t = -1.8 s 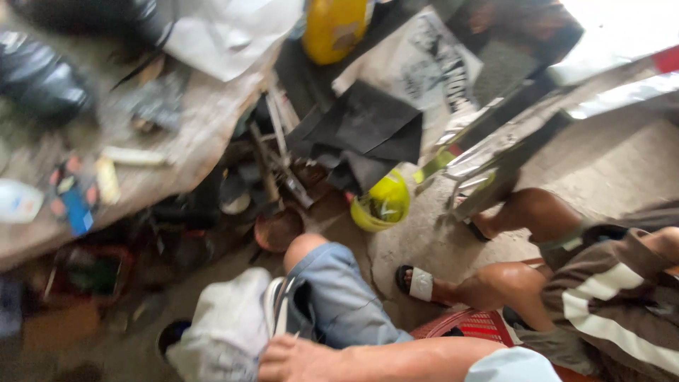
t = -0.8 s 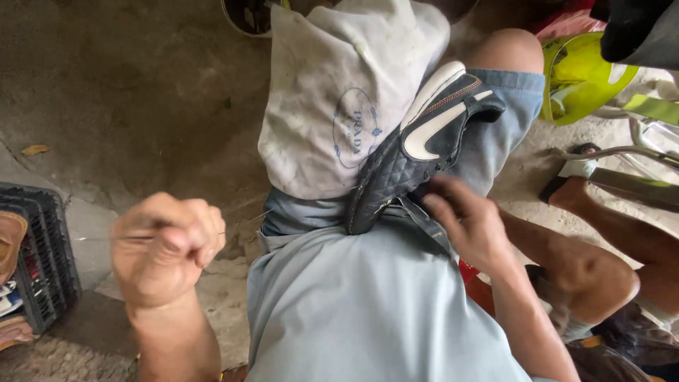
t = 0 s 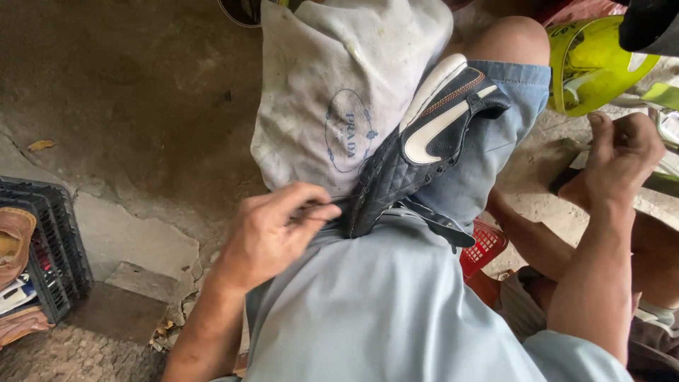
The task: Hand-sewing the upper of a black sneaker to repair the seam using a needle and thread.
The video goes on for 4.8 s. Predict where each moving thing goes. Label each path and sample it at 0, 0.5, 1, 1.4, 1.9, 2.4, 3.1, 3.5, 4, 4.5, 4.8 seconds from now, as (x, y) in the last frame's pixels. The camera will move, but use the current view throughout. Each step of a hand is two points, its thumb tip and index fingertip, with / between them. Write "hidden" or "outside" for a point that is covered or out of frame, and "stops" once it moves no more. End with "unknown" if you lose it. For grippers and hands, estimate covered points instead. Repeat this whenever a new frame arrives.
black sneaker with white swoosh: (419, 146) (426, 138) (410, 151) (422, 153) (410, 158) (411, 158) (410, 158) (417, 143) (417, 143) (419, 139) (424, 139)
sewing awl needle: (302, 215) (328, 239) (336, 224) (372, 232) (328, 235) (303, 231) (322, 226) (333, 217) (345, 207) (328, 223) (323, 227)
black sewing thread: hidden hidden hidden hidden (365, 166) (340, 203) (306, 182) (296, 175) (418, 189) hidden hidden
left hand: (337, 213)/(323, 203) (338, 206)/(342, 199) (328, 190)/(322, 197) (358, 182)/(396, 175) (305, 191)/(337, 175) (336, 222)/(344, 206) (335, 222)/(336, 227) (10, 213)/(22, 247) (332, 188)/(338, 181) (347, 208)/(349, 205) (352, 208)/(355, 209)
right hand: (587, 110)/(610, 145) (377, 216)/(383, 160) (366, 223)/(388, 148) (370, 225)/(435, 138) (371, 223)/(431, 136) (373, 224)/(423, 134) (374, 223)/(423, 132) (435, 179)/(474, 143) (441, 189)/(460, 212) (607, 171)/(591, 186) (590, 77)/(575, 100)

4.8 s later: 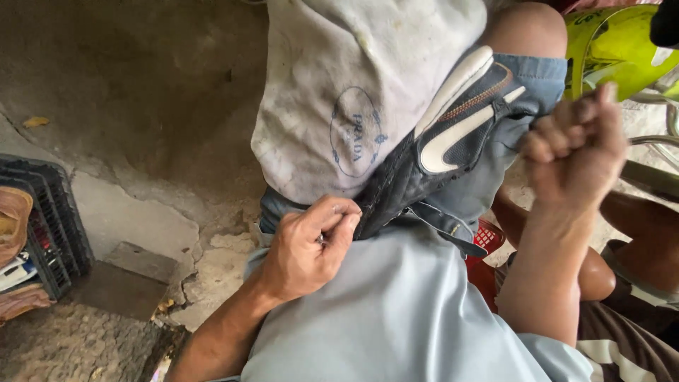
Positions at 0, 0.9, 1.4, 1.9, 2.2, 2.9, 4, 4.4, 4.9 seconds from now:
black sneaker with white swoosh: (433, 146) (428, 148) (429, 149) (419, 142) (423, 140) (420, 148) (423, 148) (425, 151) (430, 151)
sewing awl needle: (323, 238) (324, 247) (336, 249) (363, 220) (364, 207) (363, 208) (375, 197) stops
left hand: (353, 219)/(356, 219) (367, 241)/(354, 210) (374, 238)/(365, 213) (334, 249)/(348, 224) (321, 232)/(355, 210) (315, 242)/(353, 208) (344, 221)/(372, 195) (335, 230)/(366, 199) (331, 225)/(365, 198)
right hand: (619, 92)/(599, 116) (490, 183)/(494, 151) (392, 213)/(398, 196) (387, 203)/(392, 186) (386, 200)/(387, 180) (383, 208)/(384, 188) (381, 207)/(381, 190) (397, 212)/(393, 203) (391, 208)/(395, 217)

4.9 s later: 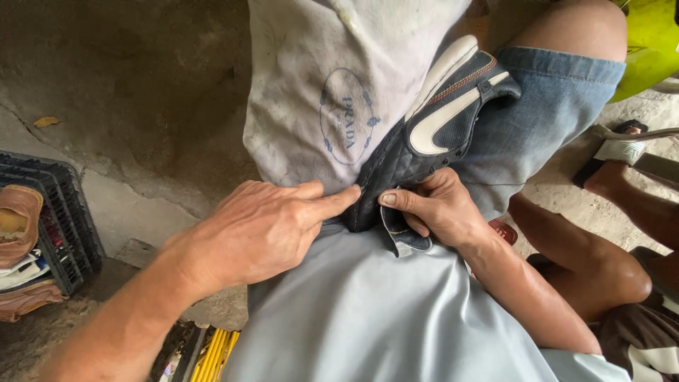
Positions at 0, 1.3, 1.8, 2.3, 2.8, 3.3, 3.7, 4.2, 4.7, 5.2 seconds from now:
left hand: (315, 216)/(354, 189) (323, 204)/(362, 189) (322, 205)/(361, 189) (316, 211)/(354, 192) (324, 212)/(357, 191) (321, 211)/(358, 191) (330, 210)/(354, 189) (333, 209)/(355, 192) (335, 210)/(353, 194) (337, 222)/(351, 188)
right hand: (383, 199)/(389, 209) (395, 199)/(415, 230) (403, 200)/(415, 224) (647, 168)/outside (484, 214)/(477, 213) (481, 165)/(479, 149) (408, 185)/(419, 214) (402, 186)/(429, 218) (401, 188)/(430, 220) (411, 192)/(432, 222)

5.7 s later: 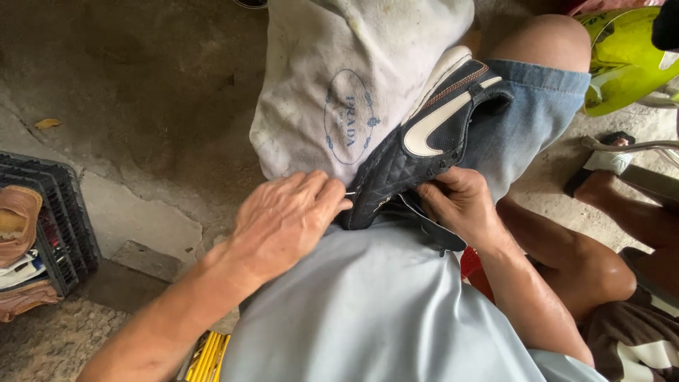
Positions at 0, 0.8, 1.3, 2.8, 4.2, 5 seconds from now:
sewing awl needle: (348, 194) (282, 199) (307, 211) (205, 296) (310, 233) (326, 237)
black sewing thread: hidden (332, 195) (311, 163) (333, 196) (501, 170) hidden
left hand: (347, 203)/(326, 202) (303, 220)/(270, 214) (324, 204)/(325, 186) (250, 305)/(262, 294) (334, 229)/(330, 238) (334, 217)/(332, 180)
right hand: (416, 184)/(406, 179) (477, 181)/(499, 213) (402, 224)/(406, 204) (458, 210)/(475, 231) (462, 192)/(462, 183) (604, 180)/(581, 195)

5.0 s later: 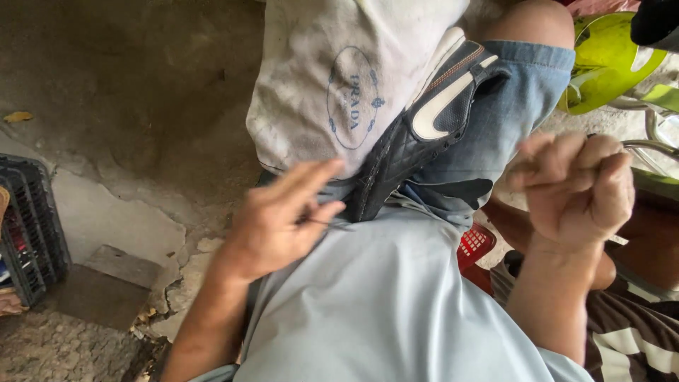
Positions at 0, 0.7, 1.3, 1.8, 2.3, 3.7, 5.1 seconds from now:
black sneaker with white swoosh: (420, 127) (426, 113) (416, 122) (428, 121) (433, 96) (436, 100) (436, 115)
sewing awl needle: (324, 223) (356, 228) (326, 218) (351, 218) (344, 191) (364, 164) (367, 171)
left hand: (331, 203)/(330, 163) (355, 196)/(363, 194) (368, 213)/(351, 180) (378, 209)/(367, 176) (389, 182)/(374, 147) (315, 200)/(352, 166) (323, 193)/(361, 165)
right hand: (595, 159)/(572, 175) (596, 65)/(575, 97) (567, 114)/(550, 127) (403, 188)/(405, 167) (397, 170)/(395, 143) (391, 174)/(389, 150) (389, 195)/(387, 187)

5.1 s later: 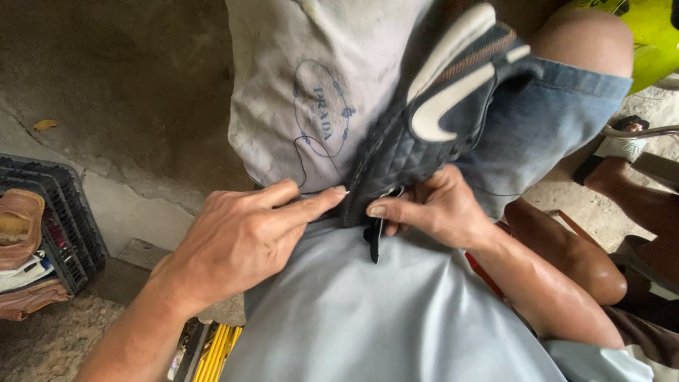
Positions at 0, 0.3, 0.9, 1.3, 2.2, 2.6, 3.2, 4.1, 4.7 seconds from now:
black sneaker with white swoosh: (424, 125) (411, 125) (411, 122) (412, 126) (411, 137) (411, 137) (411, 138) (406, 156) (407, 154)
sewing awl needle: (346, 192) (339, 190) (343, 186) (338, 185) (330, 188) (330, 188) (325, 188) (335, 188) (336, 183)
left hand: (301, 215)/(339, 186) (302, 214)/(335, 188) (311, 212)/(338, 188) (307, 207)/(333, 185) (302, 204)/(325, 183) (303, 203)/(326, 181) (295, 201)/(322, 182) (316, 195)/(334, 186) (302, 209)/(327, 185)
right hand: (375, 212)/(375, 202) (360, 208)/(364, 204) (358, 204)/(361, 204) (365, 207)/(371, 215) (436, 198)/(439, 191) (528, 156)/(522, 137) (454, 156)/(445, 151) (374, 183)/(361, 172) (373, 181)/(363, 170)

